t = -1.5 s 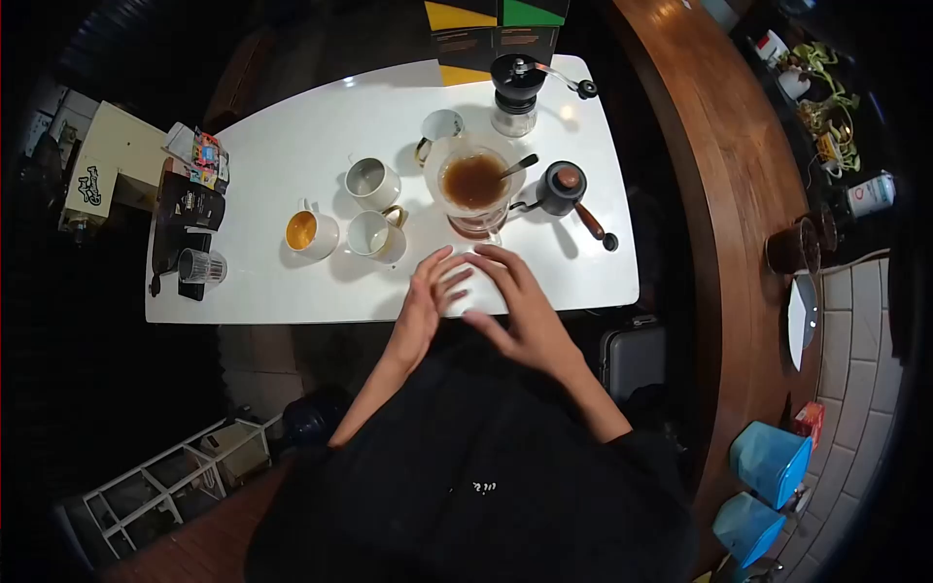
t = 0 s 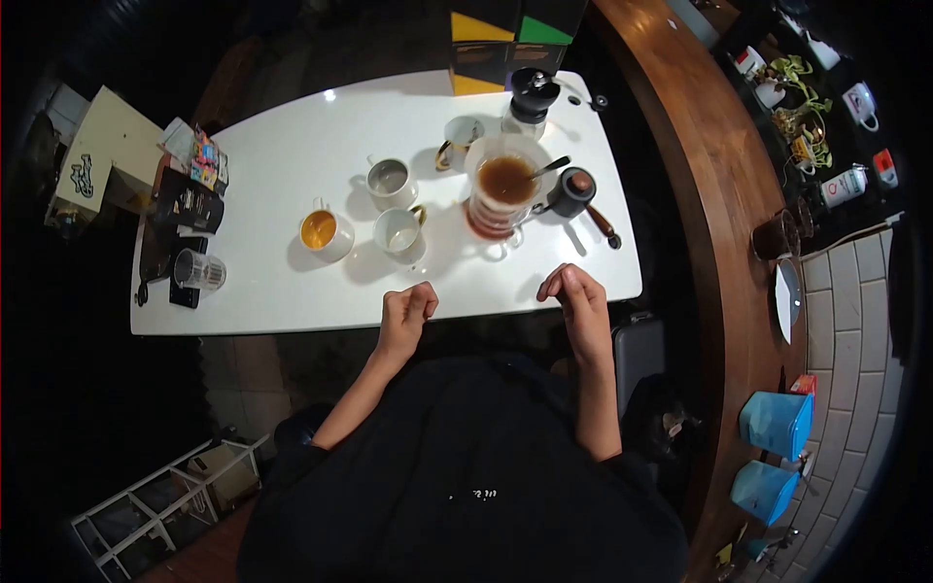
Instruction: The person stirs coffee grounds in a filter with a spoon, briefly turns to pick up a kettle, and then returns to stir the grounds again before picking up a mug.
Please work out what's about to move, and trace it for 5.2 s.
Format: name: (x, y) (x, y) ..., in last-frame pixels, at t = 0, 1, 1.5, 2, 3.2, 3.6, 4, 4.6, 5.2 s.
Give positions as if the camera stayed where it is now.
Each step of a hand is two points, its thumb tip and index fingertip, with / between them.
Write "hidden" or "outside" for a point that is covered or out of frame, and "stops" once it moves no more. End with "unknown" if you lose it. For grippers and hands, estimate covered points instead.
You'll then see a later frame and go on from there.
metal spoon: (547, 169) (547, 169) (547, 169) (536, 174) (529, 181) (538, 182) (545, 178) (539, 164) (532, 185)
left hand: (434, 287)/(432, 311) (495, 243)/(492, 251) (504, 230)/(457, 184) (513, 236)/(496, 191) (519, 236)/(489, 191) (516, 236)/(484, 192) (515, 235)/(485, 191) (511, 241)/(483, 190) (510, 243)/(479, 189)
right hand: (565, 270)/(548, 292) (585, 232)/(580, 252) (569, 178)/(578, 192) (546, 171)/(558, 175) (532, 186)/(536, 177) (553, 174)/(554, 177) (569, 163)/(563, 174) (561, 171)/(564, 169) (541, 194)/(546, 182)

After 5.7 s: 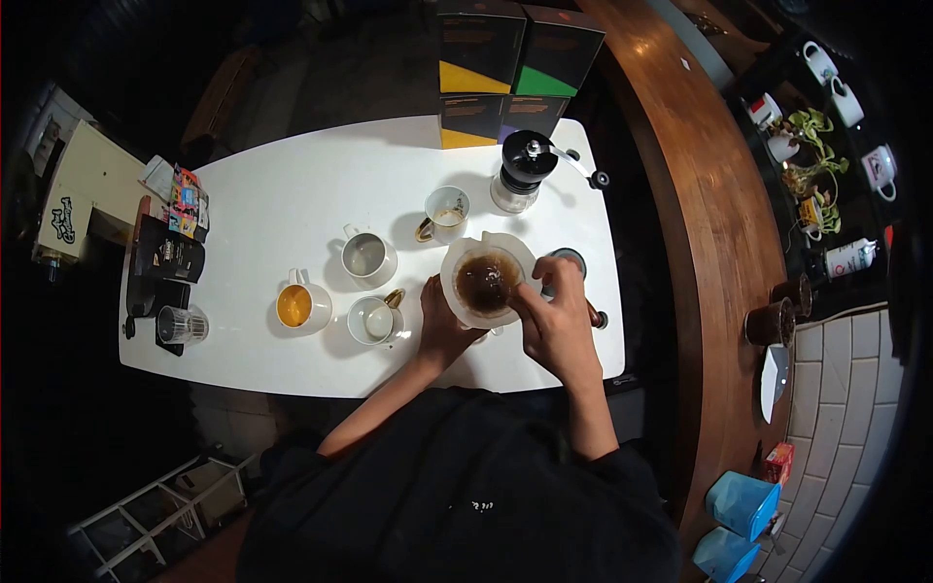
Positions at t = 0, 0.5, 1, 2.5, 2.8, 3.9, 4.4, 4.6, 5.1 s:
metal spoon: (509, 294) (507, 291) (507, 294) (514, 283) (512, 282) (497, 284) (507, 276) (491, 278) (498, 271)
right hand: (517, 306)/(515, 291) (512, 303)/(515, 290) (509, 299)/(518, 290) (507, 287)/(512, 276) (509, 286)/(514, 275) (505, 296)/(510, 286) (511, 284)/(521, 278) (496, 294)/(505, 286) (503, 286)/(509, 278)

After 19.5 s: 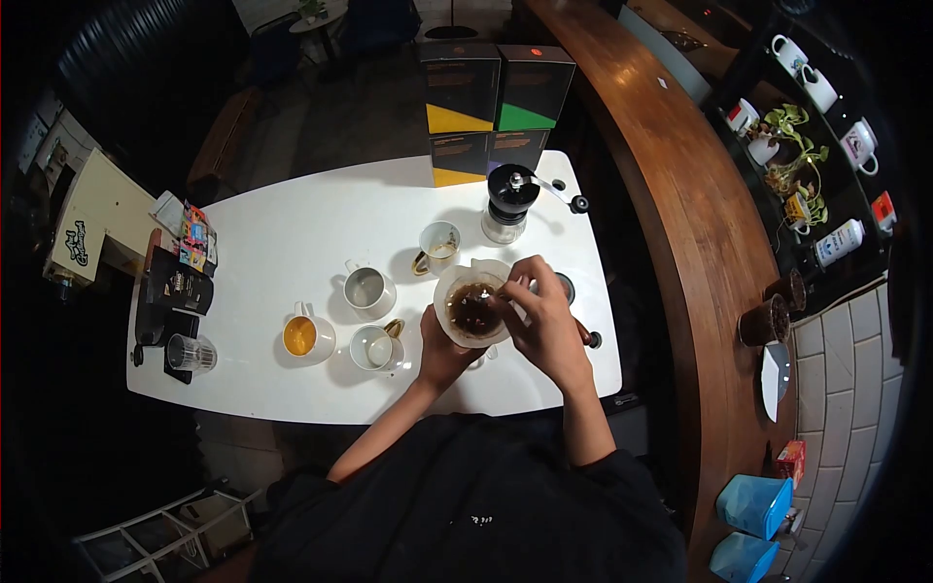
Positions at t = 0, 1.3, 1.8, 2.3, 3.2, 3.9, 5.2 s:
coffee dripper with white paper filter: (475, 305) (477, 305) (475, 304) (477, 299) (475, 300) (476, 297) (469, 265)
metal spoon: (493, 297) (493, 295) (495, 303) (509, 302) (507, 312) (515, 303) (521, 269)
left hand: (499, 336)/(478, 301) (497, 337)/(476, 299) (496, 339)/(473, 299) (490, 343)/(467, 302) (494, 339)/(454, 292) (491, 327)/(476, 297) (490, 308)/(464, 264)
right hand: (487, 311)/(494, 303) (496, 299)/(506, 293) (501, 304)/(509, 300) (537, 280)/(531, 295) (512, 303)/(521, 302) (516, 295)/(524, 301) (520, 259)/(523, 265)

